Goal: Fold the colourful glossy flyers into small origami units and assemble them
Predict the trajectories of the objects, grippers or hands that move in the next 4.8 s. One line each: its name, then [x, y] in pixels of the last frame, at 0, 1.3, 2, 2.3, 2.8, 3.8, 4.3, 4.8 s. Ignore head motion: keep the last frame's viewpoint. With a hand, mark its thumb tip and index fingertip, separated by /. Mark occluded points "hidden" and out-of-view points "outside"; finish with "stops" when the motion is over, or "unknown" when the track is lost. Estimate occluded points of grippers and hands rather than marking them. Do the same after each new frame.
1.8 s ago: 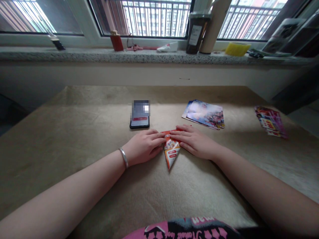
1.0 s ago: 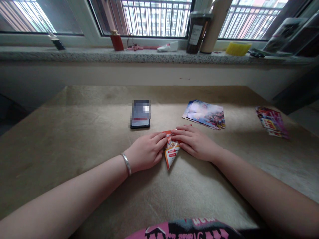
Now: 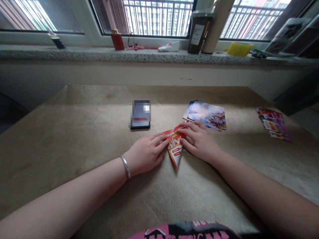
left hand: [164, 152]/[171, 142] [166, 151]/[171, 144] [166, 151]/[172, 141] [167, 151]/[174, 141] [166, 152]/[173, 139] [167, 155]/[174, 140] [170, 157]/[176, 143] [171, 160]/[178, 143]
right hand: [181, 139]/[177, 133] [178, 146]/[170, 139] [179, 147]/[171, 140] [179, 147]/[172, 141] [181, 144]/[177, 144] [189, 145]/[186, 148] [188, 145]/[186, 148] [188, 144]/[186, 146]

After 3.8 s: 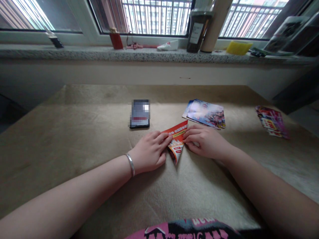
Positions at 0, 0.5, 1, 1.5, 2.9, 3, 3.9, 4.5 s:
left hand: [167, 153]/[173, 138] [169, 156]/[176, 141] [170, 158]/[177, 141] [170, 158]/[177, 141] [171, 160]/[179, 143] stops
right hand: [188, 143]/[185, 146] [187, 143]/[185, 147] [187, 143]/[185, 144] [187, 137]/[186, 138] [192, 127]/[191, 128] [192, 127]/[191, 127] [190, 140]/[186, 140] [191, 155]/[186, 159]

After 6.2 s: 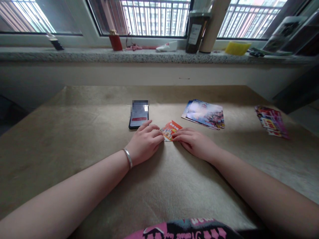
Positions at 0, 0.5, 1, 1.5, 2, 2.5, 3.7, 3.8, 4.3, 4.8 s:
left hand: [160, 140]/[164, 141] [163, 146]/[171, 141] [162, 147]/[171, 141] [157, 147]/[166, 142] [154, 145]/[163, 143] [149, 146]/[159, 145] [143, 144]/[150, 147] [142, 144]/[148, 147] [153, 144]/[157, 142] [160, 148]/[169, 142]

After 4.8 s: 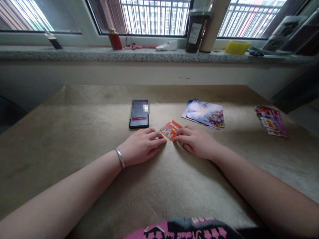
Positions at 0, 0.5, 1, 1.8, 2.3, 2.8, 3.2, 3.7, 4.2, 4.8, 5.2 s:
folded red and blue glossy flyer: [170, 131] [172, 132] [174, 132] [175, 133] [177, 134] [173, 132] [174, 133] [176, 144] [173, 140] [172, 138] [175, 135]
left hand: [159, 149]/[168, 142] [158, 149]/[167, 142] [158, 148]/[167, 142] [159, 148]/[168, 143] [159, 149]/[168, 144] [161, 151]/[169, 146] [164, 150]/[169, 136] [167, 158]/[174, 152] [166, 151]/[172, 142] [167, 147]/[170, 139] [165, 151]/[168, 146]
right hand: [182, 142]/[174, 142] [187, 140]/[180, 142] [196, 138]/[187, 143] [206, 137]/[199, 144] [212, 138]/[207, 145] [193, 140]/[188, 140] [189, 141]/[184, 138] [183, 148]/[181, 133] [179, 160]/[174, 144] [181, 152]/[181, 149] [186, 143]/[185, 144]

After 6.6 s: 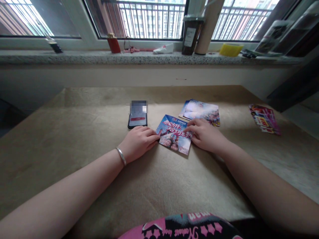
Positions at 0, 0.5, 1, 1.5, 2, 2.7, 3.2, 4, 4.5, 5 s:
folded red and blue glossy flyer: [174, 135] [172, 135] [172, 130] [170, 129] [171, 130] [172, 130] [171, 128] [170, 134] stops
left hand: [158, 142]/[160, 139] [155, 139]/[153, 139] [152, 138]/[152, 139] [156, 139]/[164, 137] [158, 143]/[163, 140] [151, 140]/[149, 143] [153, 138]/[155, 131] [153, 138]/[159, 138] [159, 148]/[164, 144] [157, 147]/[160, 146]
right hand: [192, 135]/[184, 133] [189, 136]/[182, 135] [190, 133]/[188, 137] [182, 132]/[176, 131] [187, 137]/[181, 139] [201, 135]/[198, 138] [188, 133]/[186, 130] [186, 141]/[185, 143] [185, 144]/[183, 147] [184, 143]/[183, 146]

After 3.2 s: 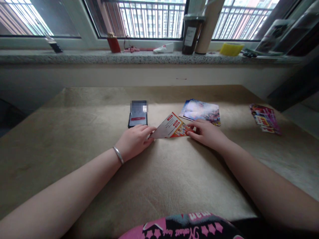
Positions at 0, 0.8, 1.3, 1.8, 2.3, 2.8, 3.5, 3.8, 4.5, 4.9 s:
folded red and blue glossy flyer: [171, 127] [170, 134] [168, 135] [167, 134] [166, 133] [165, 130] stops
left hand: [153, 137]/[155, 131] [153, 137]/[159, 137] [159, 148]/[164, 144] [157, 147]/[160, 145] [156, 150]/[160, 145] [164, 147]/[160, 147] [158, 139]/[156, 140] [158, 139]/[155, 140] [158, 144]/[158, 144] [158, 144]/[157, 144]
right hand: [188, 133]/[186, 130] [187, 140]/[186, 142] [185, 144]/[183, 146] [185, 143]/[183, 146] [182, 143]/[180, 145] [181, 141]/[177, 140] [178, 140]/[172, 139] [175, 142]/[170, 141] [176, 141]/[168, 139] [175, 140]/[168, 139]

